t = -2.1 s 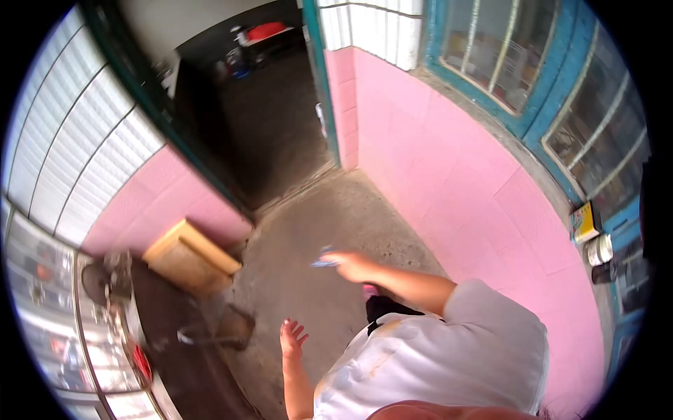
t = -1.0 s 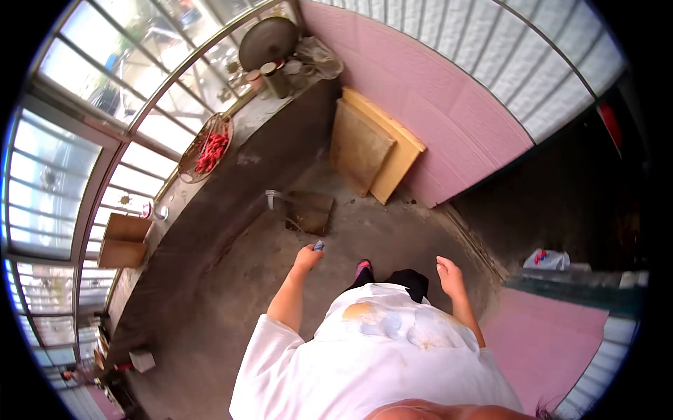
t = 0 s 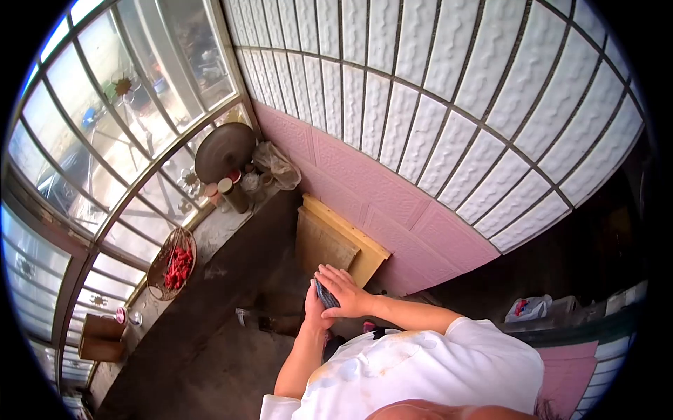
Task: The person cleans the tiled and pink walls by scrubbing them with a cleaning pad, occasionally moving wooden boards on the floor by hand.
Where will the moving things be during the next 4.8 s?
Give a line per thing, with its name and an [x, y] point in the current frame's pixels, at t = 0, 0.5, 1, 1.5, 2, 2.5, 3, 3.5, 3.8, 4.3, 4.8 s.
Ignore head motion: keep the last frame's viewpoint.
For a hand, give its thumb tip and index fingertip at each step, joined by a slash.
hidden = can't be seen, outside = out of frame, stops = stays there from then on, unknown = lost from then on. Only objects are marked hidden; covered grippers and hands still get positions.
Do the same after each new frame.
blue cleaning pad: [326, 296] [476, 119] [606, 66] outside outside outside outside outside [547, 21] [584, 77] [584, 42]
left hand: [312, 280]/[331, 274] [316, 258]/[335, 257] [285, 268]/[301, 270] unknown
right hand: [323, 314]/[318, 276] [481, 149]/[475, 104] unknown

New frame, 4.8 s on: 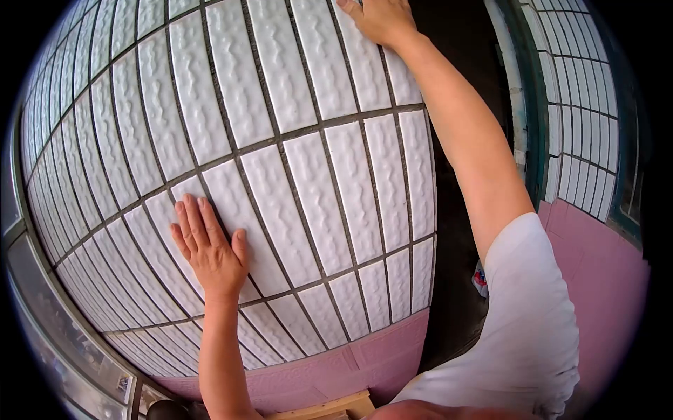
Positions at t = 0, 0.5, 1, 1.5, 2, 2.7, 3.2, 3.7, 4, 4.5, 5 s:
blue cleaning pad: [338, 128] [315, 94] outside [72, 163] [248, 28] hidden hidden [333, 187] [353, 75] [373, 222] [372, 379]
left hand: [237, 227]/[200, 198] [223, 244]/[188, 217] [166, 286]/[137, 267] [166, 288]/[140, 268] [168, 289]/[142, 269] [188, 336]/[164, 318] [245, 399]/[221, 389] [278, 390]/[251, 381] [271, 366]/[244, 355] [317, 403]/[294, 398] outside
right hand: [340, 2]/outside [317, 135]/[309, 77] [210, 9]/outside [70, 205]/[60, 168] [228, 56]/[246, 11] [203, 96]/[192, 59] [308, 253]/[284, 221] [346, 229]/[326, 190] [336, 113]/[348, 60] [369, 248]/[360, 218] [386, 378]/[365, 379]

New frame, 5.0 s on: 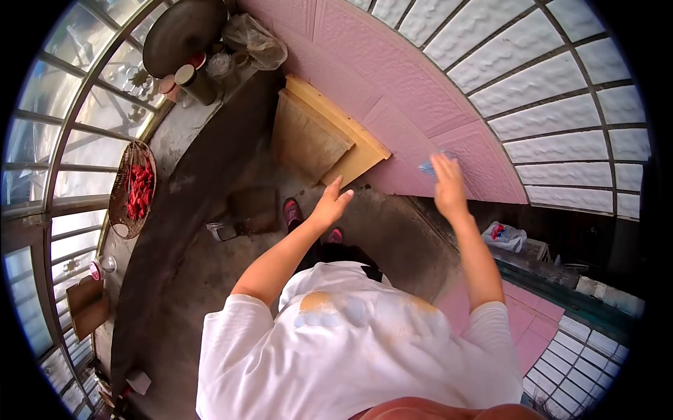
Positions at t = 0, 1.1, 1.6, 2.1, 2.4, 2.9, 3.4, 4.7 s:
blue cleaning pad: [435, 166] [325, 153] [318, 163] [311, 170] [314, 167] [328, 174] [391, 117] hidden
large light wooden board: [339, 132] [333, 120] [324, 128] [315, 128] [321, 120] [327, 108] stops
small brown wooden board: [307, 141] [303, 124] [304, 132] [300, 136] [304, 129] [306, 120] stops
left hand: [349, 192]/[339, 177] [323, 119]/[306, 129] [320, 135]/[297, 139] [316, 142]/[292, 146] [322, 138]/[298, 142] [326, 156]/[328, 156] [376, 91]/[386, 98] [275, 18]/[279, 8]
right hand: [441, 181]/[434, 157] [358, 144]/[359, 128] [348, 165]/[349, 143] [340, 159]/[344, 145] [348, 154]/[351, 141] [340, 158]/[351, 137] [399, 134]/[396, 108] unknown

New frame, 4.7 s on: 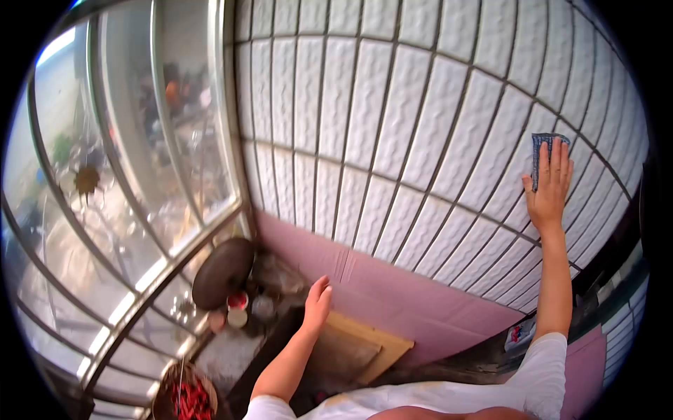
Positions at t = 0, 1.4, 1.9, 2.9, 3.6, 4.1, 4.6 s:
blue cleaning pad: [548, 155] outside [238, 68] outside [417, 99] [480, 105] [582, 162]
left hand: [322, 295]/[318, 283] [310, 168]/[288, 148] [311, 168]/[288, 147] [310, 166]/[288, 147] [331, 216]/[309, 197] [361, 238]/[340, 218] [399, 267]/[380, 247]
right hand: [526, 166]/[541, 137] [230, 17]/outside [246, 85]/[235, 67] [358, 14]/outside [418, 151]/[409, 110] [463, 167]/[464, 123] [566, 192]/[583, 165]

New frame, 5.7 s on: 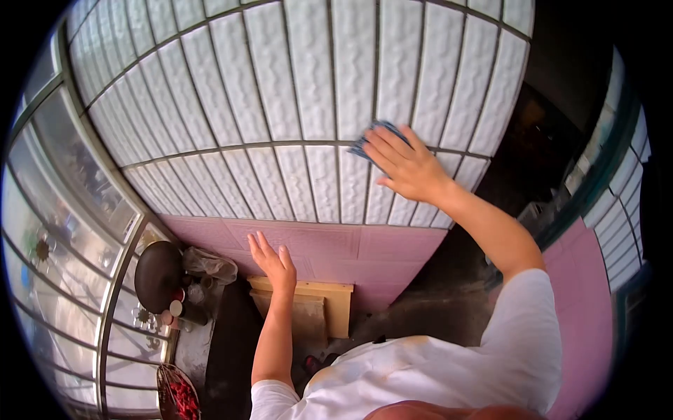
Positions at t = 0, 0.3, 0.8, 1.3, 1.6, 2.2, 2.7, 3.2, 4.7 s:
blue cleaning pad: [375, 142] [412, 46] [141, 60] [92, 114] [130, 177] [145, 172] [161, 154] [162, 124] [283, 189]
left hand: [280, 246]/[255, 233] [267, 260]/[244, 248] unknown
right hand: [382, 182]/[369, 147] [394, 87]/[401, 35] [154, 91]/[135, 62] [103, 137]/[92, 120] [143, 192]/[129, 180] [161, 188]/[143, 176] [177, 177]/[160, 158] [179, 147]/[156, 126] [307, 202]/[281, 194]

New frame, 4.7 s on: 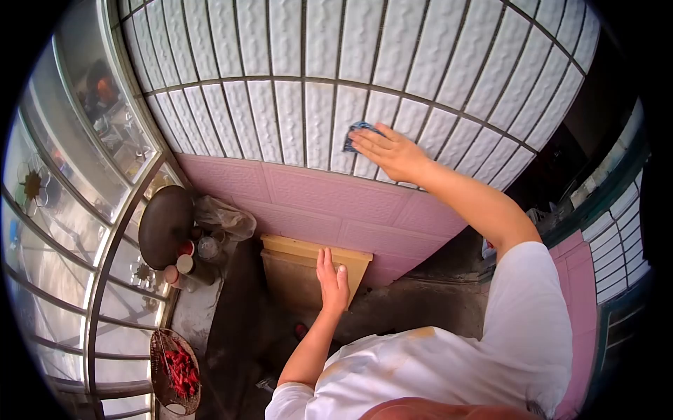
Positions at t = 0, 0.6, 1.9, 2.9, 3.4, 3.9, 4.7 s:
blue cleaning pad: [360, 138] [374, 95] [400, 104] [472, 214] [464, 158] [529, 51] [487, 209]
left hand: [343, 267]/[327, 249] [343, 270]/[327, 253] [350, 253]/[338, 237] [384, 296]/[371, 280] [396, 295]/[382, 279] [375, 300]/[359, 285] [448, 260]/[440, 232]
right hand: [382, 155]/[357, 141] [388, 133]/[371, 101] [415, 126]/[396, 109] [470, 230]/[462, 217] [467, 173]/[456, 161] [537, 74]/[532, 51] [502, 221]/[485, 195]

